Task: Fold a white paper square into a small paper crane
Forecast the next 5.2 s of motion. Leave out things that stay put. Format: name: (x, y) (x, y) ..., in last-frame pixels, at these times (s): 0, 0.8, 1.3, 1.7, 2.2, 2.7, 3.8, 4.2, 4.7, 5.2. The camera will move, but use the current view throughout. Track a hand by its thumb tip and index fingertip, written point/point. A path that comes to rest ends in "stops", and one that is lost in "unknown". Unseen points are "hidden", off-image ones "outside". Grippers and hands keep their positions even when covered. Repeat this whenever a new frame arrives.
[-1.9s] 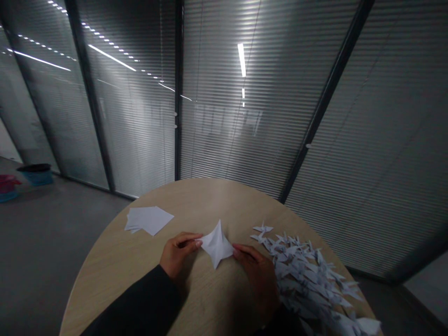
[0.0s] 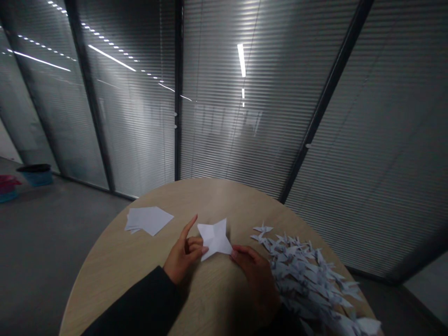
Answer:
folded white origami paper: (214, 239) (218, 250) (218, 254) (217, 255) (217, 251) (217, 255) (216, 261) stops
left hand: (208, 248)/(194, 218) (210, 251)/(212, 238) (210, 250)/(213, 244) (211, 252)/(214, 245) (210, 252)/(213, 245) (209, 251)/(213, 248) (214, 257)/(215, 259) (222, 277)/(217, 262) (217, 261)/(218, 249) (218, 271)/(219, 249)
right hand: (233, 251)/(231, 248) (223, 259)/(224, 240) (225, 258)/(224, 248) (226, 255)/(225, 256) (230, 253)/(225, 255) (229, 255)/(224, 255) (222, 259)/(221, 259) (222, 259)/(223, 258) (222, 260)/(221, 256) (221, 263)/(220, 259)

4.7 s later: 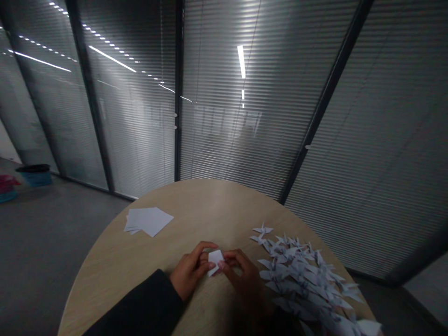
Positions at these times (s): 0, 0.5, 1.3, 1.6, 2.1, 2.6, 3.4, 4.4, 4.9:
folded white origami paper: (216, 260) (214, 262) (215, 263) (218, 265) (220, 264) (222, 266) (223, 267) stops
left hand: (217, 263)/(218, 250) (217, 273)/(219, 250) (213, 257)/(214, 251) (217, 263)/(217, 257) (217, 264)/(217, 254) (216, 265)/(217, 261) (216, 263)/(215, 262) (214, 258)/(213, 271) (213, 258)/(212, 270)
right hand: (222, 262)/(221, 258) (221, 265)/(220, 260) (221, 261)/(222, 263) (221, 260)/(220, 267) (225, 257)/(225, 265) (219, 260)/(222, 268) (222, 259)/(225, 269) (218, 264)/(220, 273) (218, 262)/(218, 271)

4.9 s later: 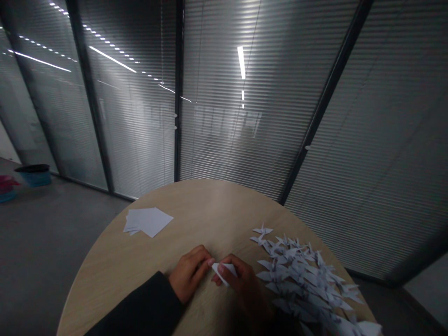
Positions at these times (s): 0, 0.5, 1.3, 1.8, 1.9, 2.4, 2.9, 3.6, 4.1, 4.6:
folded white origami paper: (223, 272) (222, 273) (219, 275) (216, 272) (216, 272) (211, 267) (212, 267) (215, 261) stops
left hand: (213, 260)/(211, 271) (215, 260)/(211, 270) (216, 263)/(212, 273) (213, 259)/(211, 268) (213, 257)/(211, 267) (215, 265)/(212, 251) (214, 261)/(212, 241) (214, 265)/(213, 239) (216, 273)/(215, 239) (215, 274)/(219, 246)
right hand: (218, 263)/(218, 273) (220, 263)/(218, 275) (220, 264)/(218, 276) (221, 263)/(219, 273) (221, 265)/(219, 276) (217, 269)/(214, 277) (216, 271)/(214, 283) (219, 265)/(217, 277) stops

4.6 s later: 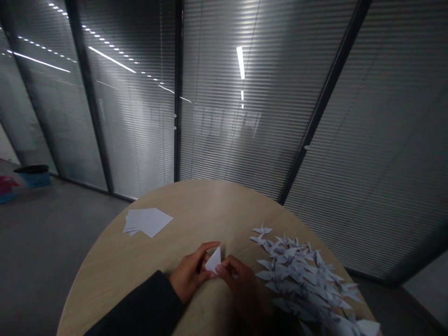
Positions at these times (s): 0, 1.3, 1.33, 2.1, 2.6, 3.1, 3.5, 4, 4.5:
folded white origami paper: (214, 261) (215, 278) (215, 278) (217, 270) (215, 264) (212, 258) (209, 254) (212, 254) (212, 259)
left hand: (214, 274)/(219, 246) (216, 282)/(219, 246) (216, 281)/(219, 246) (218, 272)/(218, 251) (219, 266)/(215, 246) (216, 265)/(212, 245) (214, 263)/(209, 239) (212, 253)/(210, 238) (216, 258)/(210, 240)
right hand: (218, 266)/(220, 276) (221, 263)/(222, 272) (221, 263)/(222, 272) (227, 256)/(221, 254) (225, 261)/(219, 246) (223, 264)/(215, 253) (222, 269)/(211, 263) (224, 266)/(217, 260) (225, 262)/(227, 253)

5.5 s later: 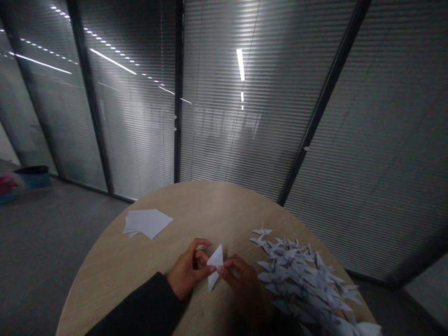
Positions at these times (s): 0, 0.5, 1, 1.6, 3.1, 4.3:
left hand: (218, 267)/(210, 248) (218, 273)/(212, 252) (221, 279)/(212, 257) (209, 247)/(211, 250) (214, 261)/(213, 261) (218, 272)/(215, 259)
right hand: (220, 266)/(220, 272) (221, 264)/(221, 271) (223, 259)/(223, 268) (224, 263)/(217, 263) (210, 275)/(209, 272) (220, 266)/(221, 268)

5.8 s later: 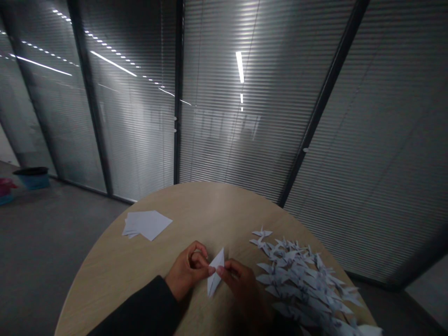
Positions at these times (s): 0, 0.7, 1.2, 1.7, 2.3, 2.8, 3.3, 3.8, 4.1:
left hand: (219, 273)/(205, 258) (218, 270)/(207, 254) (219, 273)/(210, 251) (221, 280)/(214, 264) (221, 275)/(210, 272) (218, 271)/(215, 272) (212, 261)/(211, 266) stops
right hand: (218, 267)/(219, 277) (218, 269)/(218, 277) (222, 262)/(221, 269) (221, 267)/(219, 276) (220, 268)/(218, 275) (222, 264)/(219, 271) (220, 270)/(212, 271) (211, 276)/(211, 274) (212, 272)/(211, 274)

